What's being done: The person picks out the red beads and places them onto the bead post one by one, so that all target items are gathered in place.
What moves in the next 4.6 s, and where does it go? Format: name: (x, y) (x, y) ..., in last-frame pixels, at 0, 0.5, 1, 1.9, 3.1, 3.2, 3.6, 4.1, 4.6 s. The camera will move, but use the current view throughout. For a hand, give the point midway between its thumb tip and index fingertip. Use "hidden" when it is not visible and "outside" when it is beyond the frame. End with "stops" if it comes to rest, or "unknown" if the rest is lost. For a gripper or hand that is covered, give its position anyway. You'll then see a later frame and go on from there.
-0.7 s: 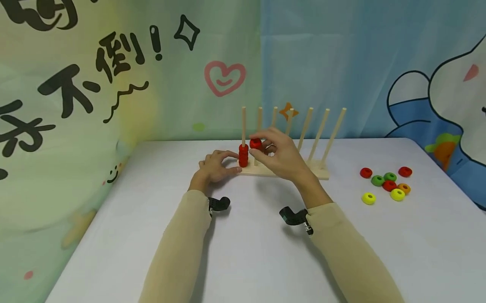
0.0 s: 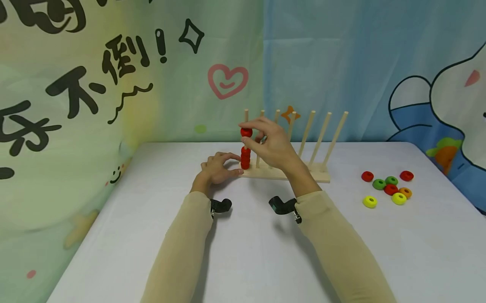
red bead: (246, 132) (247, 111) (248, 114) (245, 144) stops
right hand: (246, 134) (247, 111) (246, 110) (258, 116) (297, 136) (301, 138) (319, 142) (340, 150) (348, 152)

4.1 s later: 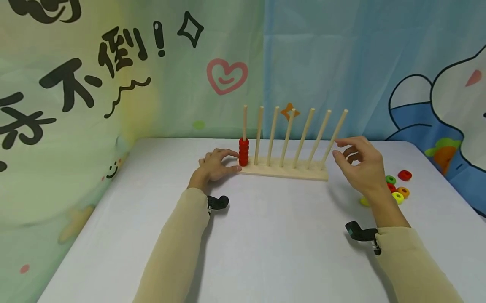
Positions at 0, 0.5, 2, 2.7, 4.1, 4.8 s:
red bead: (364, 175) (364, 175) (364, 175) (359, 173) (345, 162) (330, 154)
right hand: (339, 148) (348, 151) (364, 164) (357, 171) (344, 160) (330, 154)

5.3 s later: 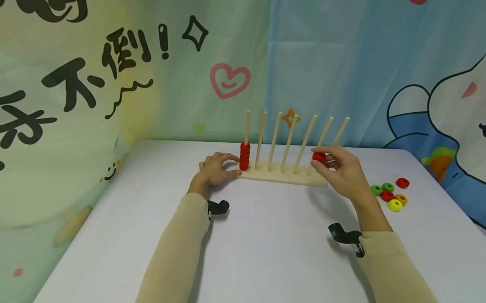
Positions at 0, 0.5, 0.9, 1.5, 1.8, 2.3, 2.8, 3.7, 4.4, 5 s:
red bead: (319, 157) (309, 153) (300, 149) (291, 146) (285, 143) (275, 138) (267, 123) (249, 110) (246, 139) (246, 139)
right hand: (316, 158) (307, 154) (298, 151) (288, 147) (283, 144) (272, 139) (265, 124) (247, 111) (250, 119) (258, 144)

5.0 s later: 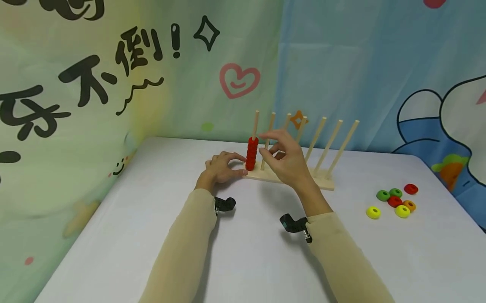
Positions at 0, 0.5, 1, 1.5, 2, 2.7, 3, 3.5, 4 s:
right hand: (266, 144) (279, 157) (299, 167) (318, 170) (348, 172) (374, 178) (387, 184) (394, 195) (396, 197)

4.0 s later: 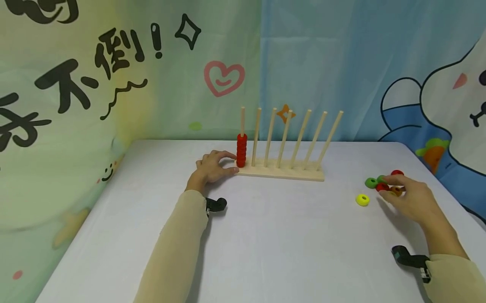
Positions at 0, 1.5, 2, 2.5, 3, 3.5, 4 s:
red bead: (382, 188) (379, 179) (378, 181) (362, 176) (345, 170) (334, 164) (326, 160)
right hand: (382, 184) (378, 177) (371, 179) (359, 176) (341, 169) (330, 163) (322, 162)

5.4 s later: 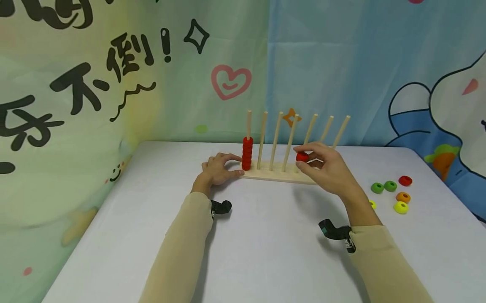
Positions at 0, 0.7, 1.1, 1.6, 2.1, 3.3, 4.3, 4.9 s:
red bead: (302, 157) (282, 147) (276, 140) (265, 139) (259, 127) (252, 110) (246, 134) (246, 134)
right hand: (300, 158) (283, 149) (276, 143) (267, 140) (260, 129) (251, 110) (257, 123) (273, 131)

